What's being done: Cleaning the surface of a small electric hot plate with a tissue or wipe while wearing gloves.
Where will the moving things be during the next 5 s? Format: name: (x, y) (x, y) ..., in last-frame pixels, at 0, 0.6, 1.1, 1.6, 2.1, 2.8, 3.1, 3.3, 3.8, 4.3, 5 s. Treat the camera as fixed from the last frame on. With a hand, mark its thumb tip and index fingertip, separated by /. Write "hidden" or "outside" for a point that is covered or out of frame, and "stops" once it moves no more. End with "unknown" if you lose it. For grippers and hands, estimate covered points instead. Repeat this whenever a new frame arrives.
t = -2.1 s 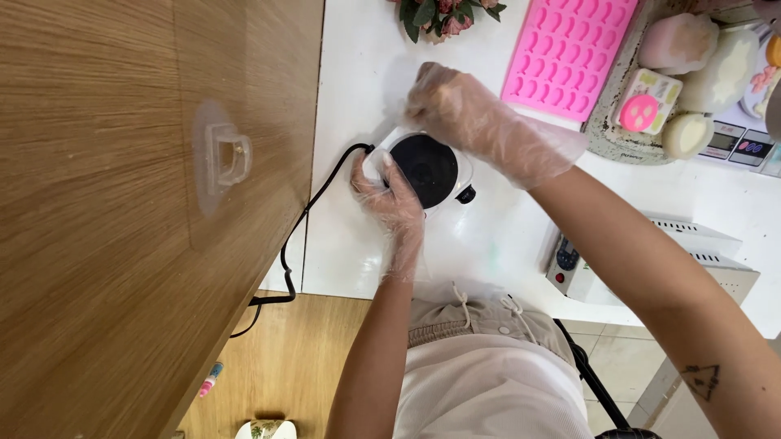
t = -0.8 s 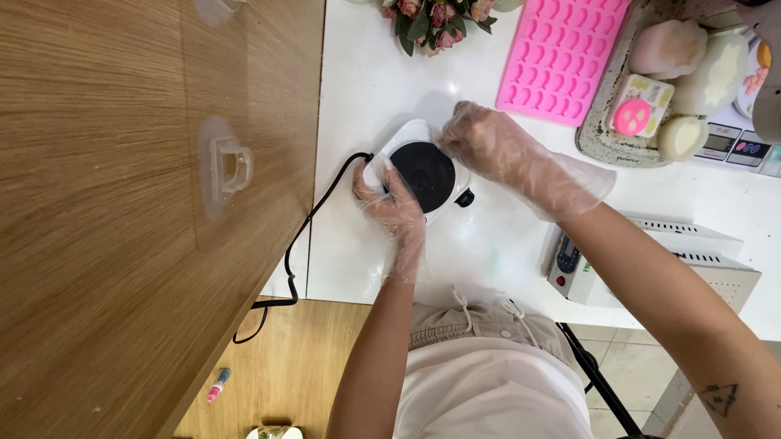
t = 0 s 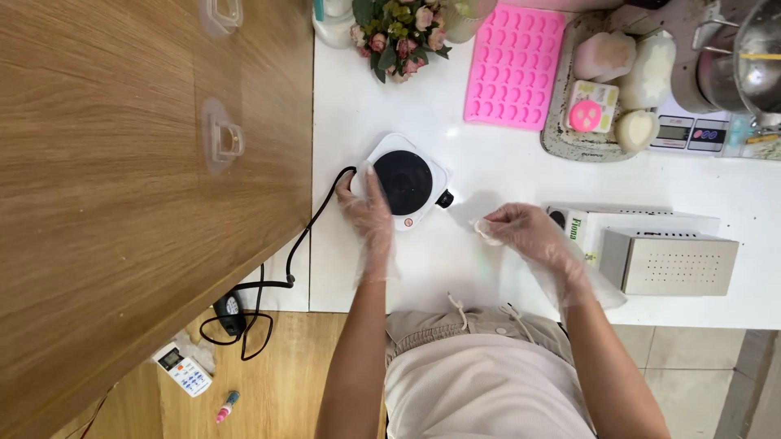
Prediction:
small white electric hot plate: (402, 182) (407, 185) (410, 195) (412, 201) (419, 198) (417, 185) stops
crumpled white tissue: (487, 230) (461, 219) (457, 203) (458, 178) (457, 193) (444, 222) (453, 203) (463, 199) (455, 184) (459, 195) (459, 188)
left hand: (365, 166)/(347, 173) (370, 172)/(364, 192) (377, 205)/(381, 215) (390, 231)/(400, 243) (431, 182)/(396, 148) (433, 166)/(407, 140) stops
right hand: (482, 227)/(485, 226) (462, 214)/(458, 203) (456, 197)/(450, 183) (458, 179)/(461, 169) (455, 198)/(456, 195) (452, 229)/(454, 224) (457, 212)/(460, 206) (452, 215)/(462, 202) (454, 193)/(459, 189) (452, 200)/(456, 200) (455, 195)/(457, 193)

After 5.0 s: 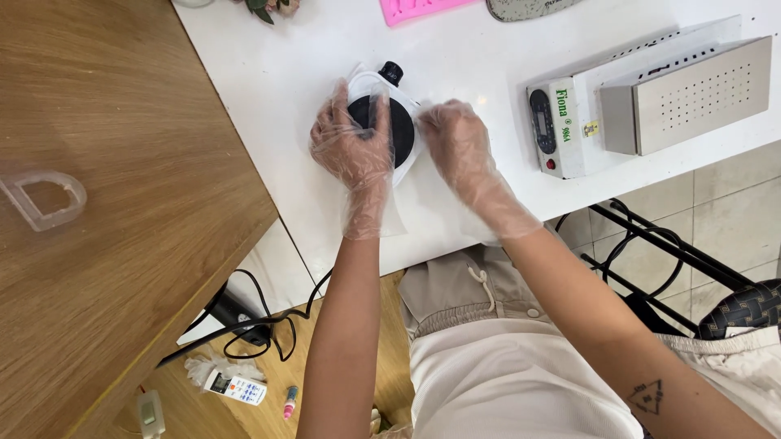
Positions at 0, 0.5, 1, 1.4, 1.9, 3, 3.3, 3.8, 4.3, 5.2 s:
crumpled white tissue: (422, 111) (413, 101) (404, 90) (410, 90) (418, 99) (479, 105) (473, 145) (443, 138) (424, 163) (440, 128)
left hand: (382, 97)/(340, 82) (378, 95)/(341, 81) (363, 94)/(344, 77) (368, 91)/(349, 76) (369, 88)/(350, 73) (368, 91)/(351, 80) (367, 92)/(351, 82) (367, 93)/(349, 82) (367, 95)/(348, 85) (364, 100)/(345, 90)
right hand: (421, 122)/(423, 117) (416, 114)/(418, 110) (408, 103)/(404, 89) (413, 102)/(408, 89) (422, 108)/(423, 100) (472, 106)/(471, 97) (474, 141)/(480, 140) (446, 152)/(458, 119) (424, 171)/(428, 168) (434, 146)/(435, 142)

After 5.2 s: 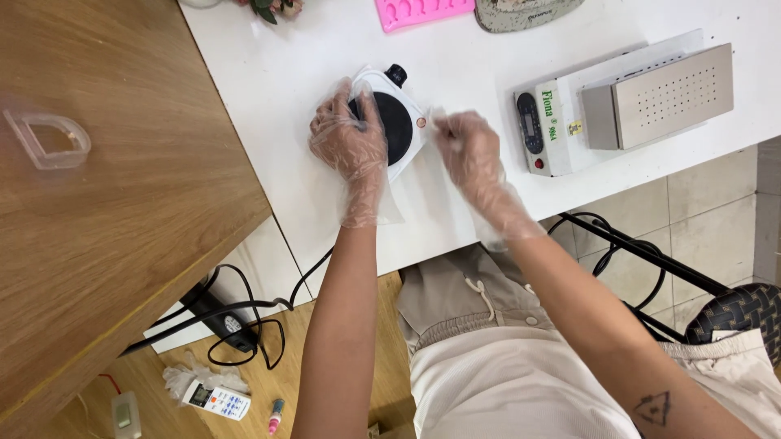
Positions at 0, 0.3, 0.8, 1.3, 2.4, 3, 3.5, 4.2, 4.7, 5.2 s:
crumpled white tissue: (436, 122) (419, 135) (424, 132) (409, 158) (423, 135) (411, 154) (412, 148) (436, 112) (436, 105) (412, 161)
right hand: (429, 139)/(430, 136) (415, 145)/(422, 149) (424, 140)/(428, 137) (412, 159)/(415, 161) (420, 147)/(424, 149) (411, 154)/(415, 159) (415, 151)/(419, 155) (432, 125)/(437, 128) (435, 121)/(442, 120) (415, 166)/(414, 162)

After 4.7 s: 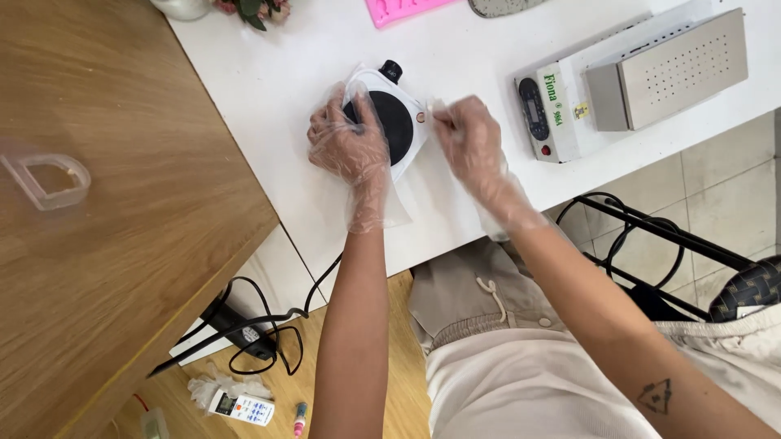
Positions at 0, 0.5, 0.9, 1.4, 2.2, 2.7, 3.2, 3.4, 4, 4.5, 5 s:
crumpled white tissue: (437, 110) (417, 167) (492, 187) (420, 167) (377, 195) (379, 182) (416, 199) (382, 214) (385, 189) (379, 180) (379, 179)
left hand: (361, 94)/(340, 88) (366, 94)/(345, 90) (364, 143)/(341, 130) (412, 208)/(395, 200) (385, 196)/(377, 195) (386, 184)/(380, 185) (413, 201)/(413, 205) (389, 216)/(387, 223) (391, 190)/(388, 193) stops
right hand: (436, 125)/(444, 124) (420, 172)/(419, 168) (493, 189)/(487, 189) (440, 177)/(432, 162) (356, 121)/(333, 107) (348, 118)/(331, 106) (349, 122)/(337, 105) (349, 120)/(337, 103) (353, 121)/(340, 103) (355, 118)/(341, 96) (356, 118)/(341, 95)

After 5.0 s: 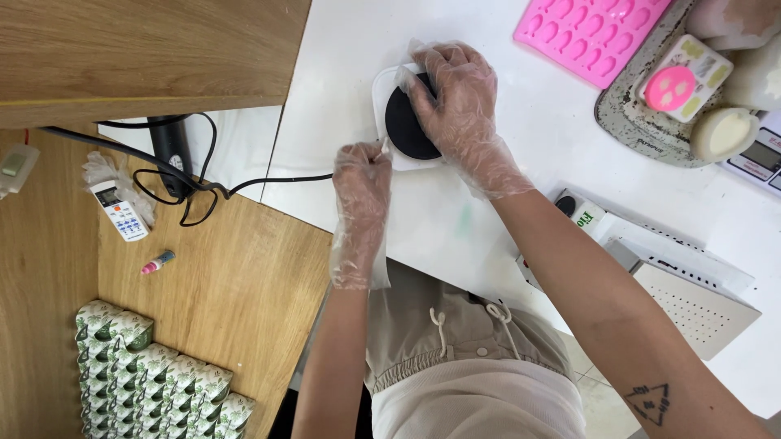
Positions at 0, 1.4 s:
crumpled white tissue: (384, 146) (394, 172)
left hand: (384, 160)/(379, 158) (385, 180)/(378, 177)

